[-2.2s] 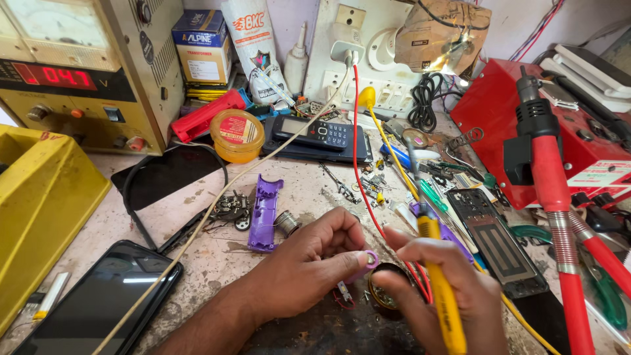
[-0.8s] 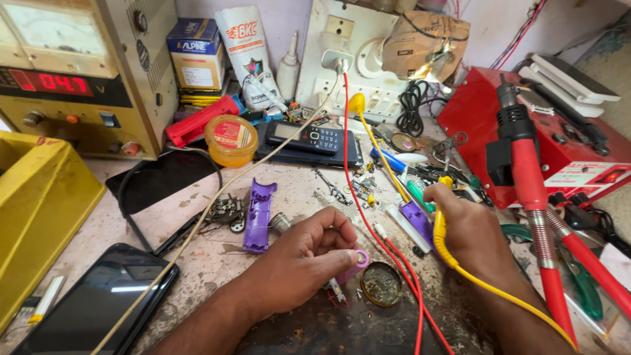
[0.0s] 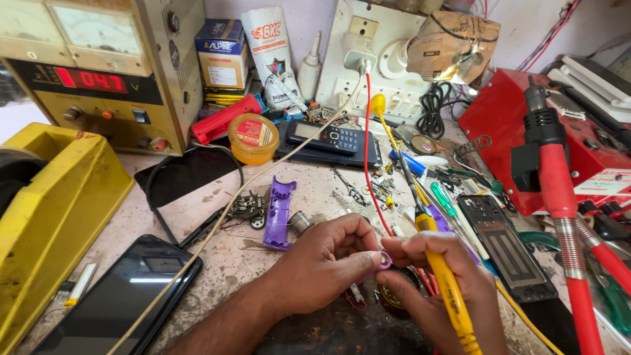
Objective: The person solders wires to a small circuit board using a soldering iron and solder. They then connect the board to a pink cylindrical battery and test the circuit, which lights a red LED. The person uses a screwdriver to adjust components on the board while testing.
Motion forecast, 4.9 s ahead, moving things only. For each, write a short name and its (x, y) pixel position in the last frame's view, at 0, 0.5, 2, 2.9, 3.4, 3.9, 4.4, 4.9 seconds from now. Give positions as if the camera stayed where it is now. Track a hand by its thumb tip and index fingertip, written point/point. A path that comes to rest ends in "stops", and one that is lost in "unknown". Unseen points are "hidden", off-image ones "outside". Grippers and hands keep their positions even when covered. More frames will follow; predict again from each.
yellow soldering iron: (428, 231) (429, 229) (462, 239) (520, 256) (521, 257) (518, 254) (516, 247) (515, 243)
left hand: (380, 261)/(373, 259) (377, 255)/(370, 256) (375, 256)/(368, 251) (374, 255)/(370, 250) (373, 254)/(369, 249) (374, 278)/(369, 247) (374, 272)/(369, 248) (373, 270)/(369, 247)
right hand: (384, 277)/(410, 245) (381, 274)/(409, 241) (426, 270)/(461, 240) (561, 233)/(552, 247) (566, 236)/(557, 249) (554, 230)/(542, 245) (546, 221)/(529, 237) (546, 220)/(526, 228)

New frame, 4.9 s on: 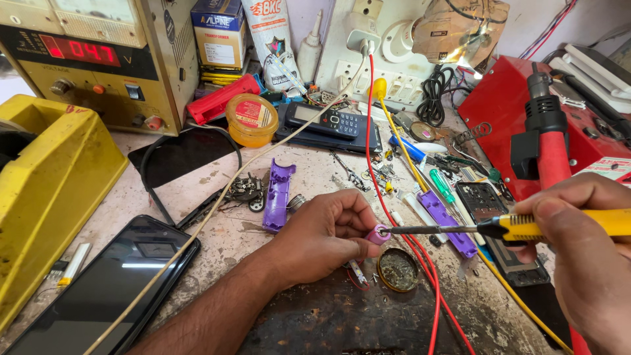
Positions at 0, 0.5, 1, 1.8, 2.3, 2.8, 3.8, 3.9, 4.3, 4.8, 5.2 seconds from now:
left hand: (375, 253)/(372, 231) (374, 254)/(372, 230) (373, 252)/(369, 231) (374, 253)/(368, 232) (378, 252)/(369, 232) (379, 255)/(375, 224) (354, 218)/(370, 207) (343, 214)/(364, 199) (303, 174)/(321, 160) (362, 165)/(377, 153) (424, 157)/(440, 153)
right hand: (553, 205)/(531, 213) (548, 204)/(526, 214) (547, 198)/(527, 208) (546, 194)/(525, 207) (543, 199)/(520, 215) (549, 198)/(525, 213) (547, 205)/(527, 215) (547, 205)/(529, 216) (545, 205)/(527, 216) (549, 202)/(529, 217) (547, 210)/(530, 221)

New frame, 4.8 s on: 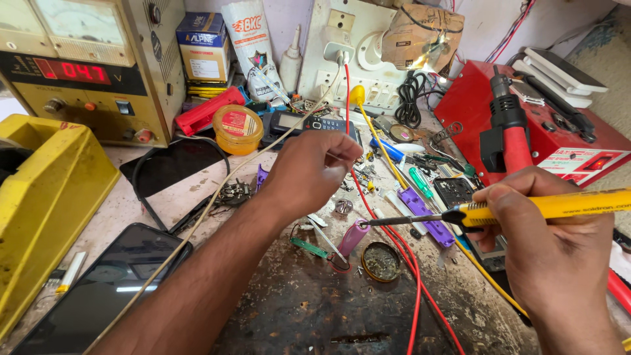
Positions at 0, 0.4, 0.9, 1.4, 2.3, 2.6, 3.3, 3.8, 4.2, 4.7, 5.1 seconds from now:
metal tweezers: hidden hidden hidden hidden (392, 133) (331, 135) (297, 195) (293, 182) (315, 190) (325, 178) (329, 177)
left hand: (340, 166)/(354, 154) (399, 157)/(413, 153) (391, 169)/(391, 166) (390, 171)/(393, 172) (400, 126)/(397, 109) (322, 110)/(307, 58) (316, 214)/(294, 154) (325, 192)/(321, 188) (342, 207)/(334, 197) (349, 200)/(343, 183) (349, 203)/(342, 188)
right hand: (498, 188)/(484, 202) (499, 196)/(486, 206) (504, 199)/(491, 206) (505, 200)/(492, 207) (505, 197)/(491, 210) (502, 198)/(490, 206) (503, 201)/(486, 210) (504, 197)/(488, 210) stops

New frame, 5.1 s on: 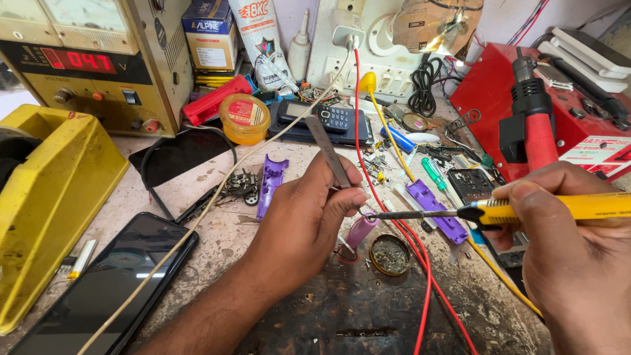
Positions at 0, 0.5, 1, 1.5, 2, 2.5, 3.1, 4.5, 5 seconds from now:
metal tweezers: (336, 167) (344, 166) (345, 166) (345, 169) (348, 171) stops
left hand: (357, 194)/(350, 178) (366, 195)/(358, 173) (365, 199)/(359, 176) (366, 198)/(360, 176) (364, 202)/(359, 180) stops
right hand: (525, 185)/(505, 200) (526, 180)/(508, 194) (528, 179)/(507, 195) (526, 179)/(506, 197) (525, 181)/(504, 197) (521, 182)/(501, 193) (514, 182)/(497, 197) (517, 175)/(498, 199) (512, 181)/(495, 197)

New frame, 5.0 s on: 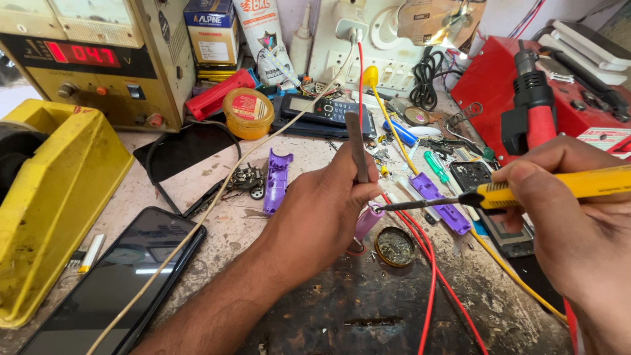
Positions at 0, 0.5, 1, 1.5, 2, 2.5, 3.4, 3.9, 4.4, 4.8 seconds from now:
yellow soldering iron: (498, 195) (501, 197) (499, 190) (494, 190) (497, 190) (496, 189) (600, 136) (565, 78) (520, 92) (501, 107)
right hand: (523, 167)/(505, 184) (530, 163)/(508, 178) (524, 159)/(506, 178) (518, 159)/(501, 176) (521, 160)/(503, 175) (517, 155)/(497, 172) (630, 112)/(587, 137) (566, 60)/(584, 63) (513, 81)/(525, 92) (457, 139)/(509, 119)

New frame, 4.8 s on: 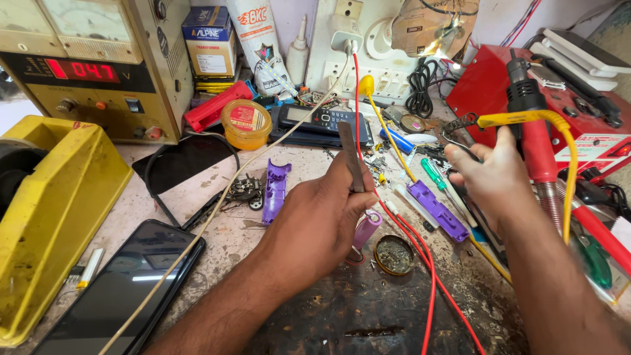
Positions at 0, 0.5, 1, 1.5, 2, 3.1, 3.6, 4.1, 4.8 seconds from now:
pink cylindrical battery with wired board: (366, 229) (366, 229) (368, 225) (370, 225) (371, 226) (373, 223) (383, 231) (388, 208) (382, 212)
metal tweezers: (354, 170) (353, 168) (352, 167) (353, 166) (352, 165) (315, 146) (311, 168) stops
purple plastic casing half: (275, 191) (275, 191) (275, 191) (275, 191) (275, 191) (275, 191) (291, 155) (297, 155) (297, 155)
left hand: (366, 201)/(364, 173) (370, 202)/(363, 179) (369, 201)/(364, 175) (364, 204)/(364, 171) (367, 200)/(365, 175) (345, 168)/(335, 157) (306, 190)/(294, 173) (372, 213)/(368, 207) (360, 215)/(362, 210)
right hand: (450, 148)/(500, 127) (385, 244)/(386, 208) (360, 242)/(358, 228) (362, 242)/(360, 228) (368, 250)/(365, 207) (363, 238)/(361, 216) (367, 253)/(371, 219) (374, 232)/(377, 210) (373, 235)/(374, 215)

